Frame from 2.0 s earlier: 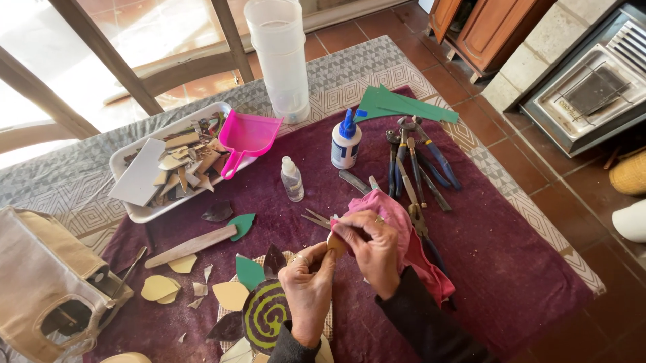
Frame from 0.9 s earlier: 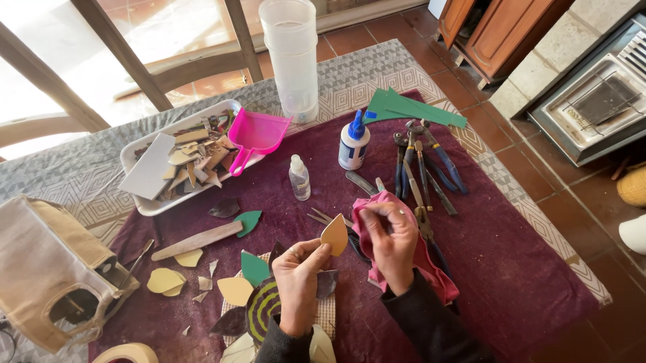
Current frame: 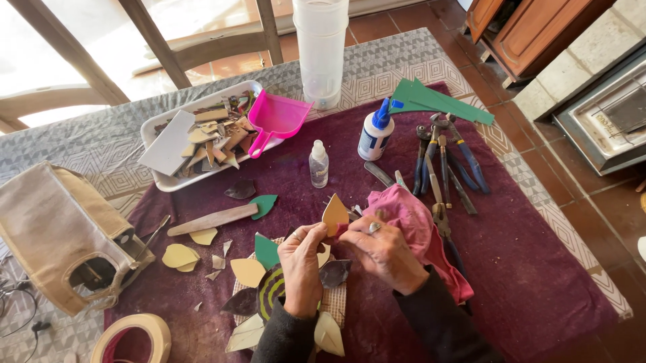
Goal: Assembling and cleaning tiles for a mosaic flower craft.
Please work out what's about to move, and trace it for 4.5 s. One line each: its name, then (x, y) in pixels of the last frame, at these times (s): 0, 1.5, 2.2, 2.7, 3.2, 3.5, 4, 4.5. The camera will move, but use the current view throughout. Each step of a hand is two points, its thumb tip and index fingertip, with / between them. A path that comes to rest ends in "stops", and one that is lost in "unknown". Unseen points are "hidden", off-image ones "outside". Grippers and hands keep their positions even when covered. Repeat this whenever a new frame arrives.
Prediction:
yellow petal tile: (335, 215) (340, 300) (333, 300) (338, 297) stops
yellow petal tile: hidden hidden (271, 353) (271, 353) (271, 353) (270, 354) (230, 335) (282, 188)
pink cloth: (412, 230) (396, 244) stops
small clear spray bottle: (318, 165) (318, 165) (318, 165) (318, 165) (318, 165) (318, 165) (317, 156) (335, 171)
left hand: (320, 228)/(326, 228) (325, 278)/(325, 273) (251, 307)/(249, 295) outside outside/(244, 360) outside/(249, 360) (224, 357)/(229, 340) (271, 197)/(278, 192)
right hand: (348, 245)/(339, 238) (353, 315)/(347, 299) (344, 316)/(340, 302) (344, 315)/(340, 304) (341, 322)/(336, 300) (344, 229)/(347, 195) (313, 170)/(320, 132) (328, 178)/(336, 133)

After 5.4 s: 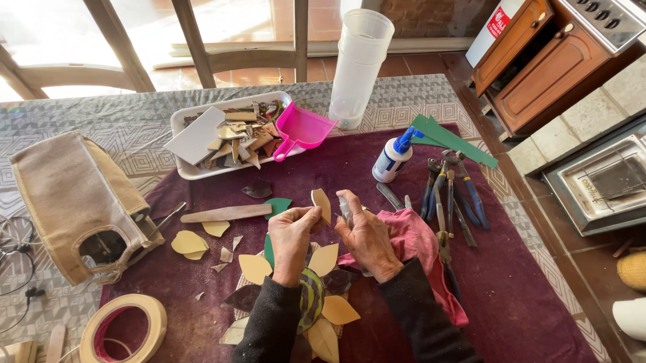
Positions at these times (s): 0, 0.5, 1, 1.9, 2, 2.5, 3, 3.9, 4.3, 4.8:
yellow petal tile: (321, 206) (316, 201) (296, 190) (341, 212) (349, 215) (367, 232) (369, 239) stops
pink cloth: (416, 247) (416, 247) (416, 247) (409, 254) (418, 249) (428, 264) (435, 265) stops
small clear spray bottle: (346, 212) (359, 195) (349, 169) (344, 165) stops
left hand: (317, 207)/(319, 208) (306, 206)/(310, 203) (286, 200)/(283, 190) (327, 218)/(327, 216) (335, 220)/(336, 219) (359, 231)/(362, 231) (363, 235)/(368, 232) stops
right hand: (337, 220)/(342, 189) (349, 197)/(369, 161) (335, 167)/(354, 135) (436, 224)/(428, 213) (456, 222)/(445, 218) (376, 239)/(379, 229) (372, 233)/(383, 222) (371, 227)/(390, 213) (370, 222)/(391, 208) (373, 221)/(391, 202)

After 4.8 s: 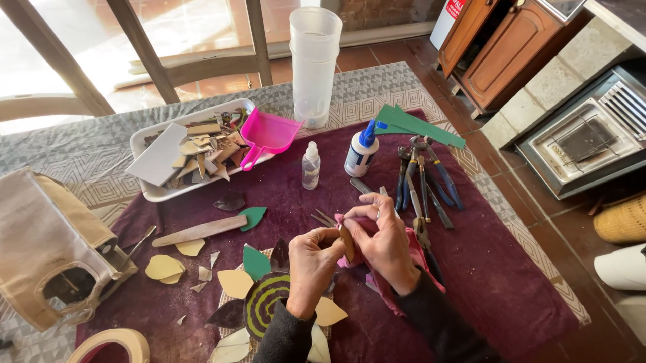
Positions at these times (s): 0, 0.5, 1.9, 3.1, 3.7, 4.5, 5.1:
yellow petal tile: (347, 242) (350, 243) (336, 220) (342, 230) (338, 229) (341, 236) (338, 231)
pink cloth: (412, 258) (415, 260) (410, 261) (388, 265) (415, 266) (422, 263) (424, 264)
left hand: (343, 238)/(345, 230) (344, 240)/(346, 233) (327, 228)/(327, 222) (330, 223)/(333, 210) (336, 230)/(336, 223) (341, 236)/(337, 228) (335, 231)/(333, 224)
right hand: (347, 219)/(363, 198) (350, 222)/(366, 203) (340, 245)/(352, 234) (361, 231)/(355, 221) (348, 231)/(351, 226) (350, 211)/(355, 208) (350, 229)/(353, 228)

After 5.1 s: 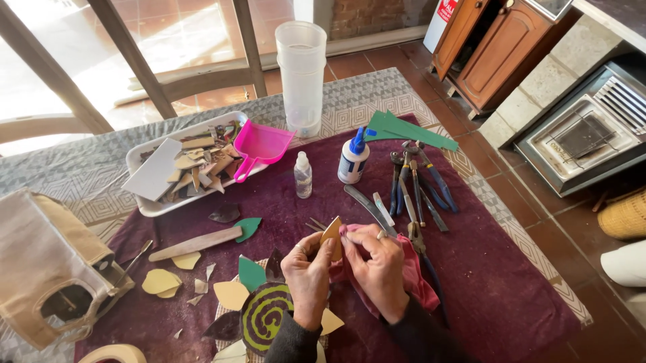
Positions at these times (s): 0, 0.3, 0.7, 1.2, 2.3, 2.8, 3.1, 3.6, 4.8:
yellow petal tile: (332, 239) (339, 246) (340, 246) (326, 231) (289, 223) (291, 226) (290, 224) (284, 216) (333, 224)
pink cloth: (410, 270) (415, 270) (410, 273) (352, 263) (333, 273) (333, 273) (333, 273) (333, 273) (397, 260)
small clear spray bottle: (303, 176) (303, 176) (303, 176) (303, 176) (309, 226) (309, 230) (312, 231) (311, 181) (312, 177)
left hand: (329, 239)/(327, 231) (338, 245)/(334, 235) (341, 245)/(339, 235) (320, 233)/(320, 225) (280, 226)/(284, 225) (280, 227)/(284, 224) (280, 227)/(284, 226) (269, 224)/(277, 226) (323, 236)/(328, 234)
right hand: (343, 237)/(346, 235) (348, 219)/(352, 218) (349, 230)/(351, 227) (357, 214)/(365, 200) (306, 243)/(299, 206) (307, 240)/(298, 202) (312, 234)/(303, 199) (302, 185)/(319, 140) (332, 246)/(328, 232)

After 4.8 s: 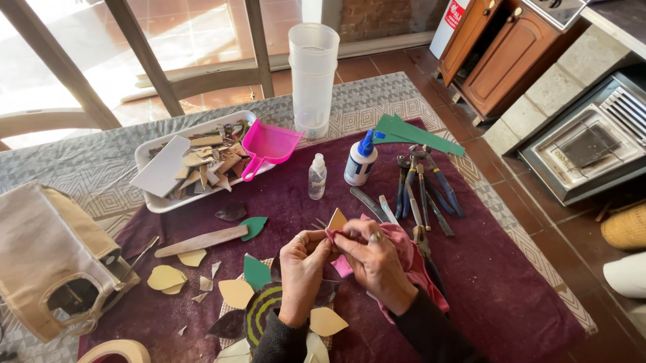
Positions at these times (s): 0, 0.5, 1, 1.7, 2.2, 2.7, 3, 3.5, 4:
yellow petal tile: (337, 224) (344, 225) (342, 231) (351, 241) (340, 231) (349, 243) stops
pink cloth: (406, 258) (416, 262) (419, 263) (405, 273) (420, 269) (403, 276) (396, 281) (387, 259) (395, 284)
left hand: (327, 236)/(332, 234) (336, 241)/(337, 238) (333, 240)/(335, 237) (342, 245)/(343, 240) (330, 239)/(332, 234) (338, 247)/(340, 240) stops
right hand: (336, 246)/(332, 231) (342, 236)/(341, 226) (347, 242)/(349, 233) (357, 218)/(360, 215) (351, 241)/(358, 238) (351, 217)/(355, 218) (355, 226)/(353, 218) (377, 204)/(367, 211) (347, 233)/(347, 210)

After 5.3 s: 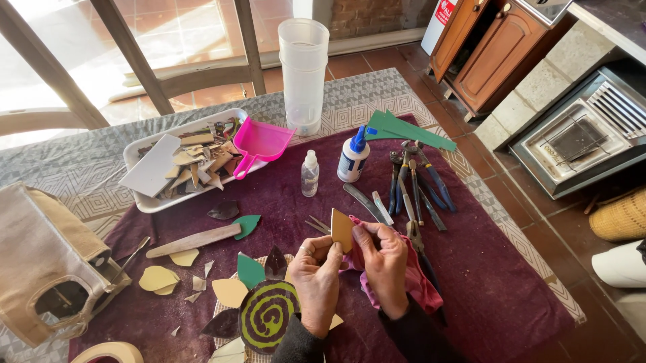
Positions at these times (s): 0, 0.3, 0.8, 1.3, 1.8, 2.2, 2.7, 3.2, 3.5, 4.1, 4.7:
yellow petal tile: (341, 230) (342, 233) (353, 243) (331, 238) (328, 239) (330, 239) (320, 234) (314, 232) (299, 227) (369, 253) (372, 254)
pink cloth: (406, 274) (378, 255) (382, 281) (400, 274) (393, 264) (396, 264) (377, 269) (360, 258) (375, 267) stops
small clear spray bottle: (310, 174) (310, 174) (310, 174) (310, 174) (310, 174) (310, 174) (310, 174) (310, 174) (310, 174) (413, 226) (406, 257)
left hand: (337, 244)/(336, 239) (332, 244)/(332, 240) (350, 246)/(349, 241) (326, 238)/(325, 228) (327, 240)/(326, 230) (329, 239)/(327, 226) (315, 235)/(315, 223) (310, 233)/(308, 223) (284, 228)/(291, 225) (356, 248)/(363, 253) (369, 266)/(367, 251)
right hand: (358, 226)/(354, 224) (385, 212)/(373, 213) (354, 226)/(349, 218) (350, 235)/(349, 223) (348, 257)/(338, 234) (348, 252)/(336, 229) (370, 248)/(369, 245) (370, 223)/(369, 214) (312, 192)/(333, 144) (408, 242)/(410, 192) (399, 269)/(392, 228)

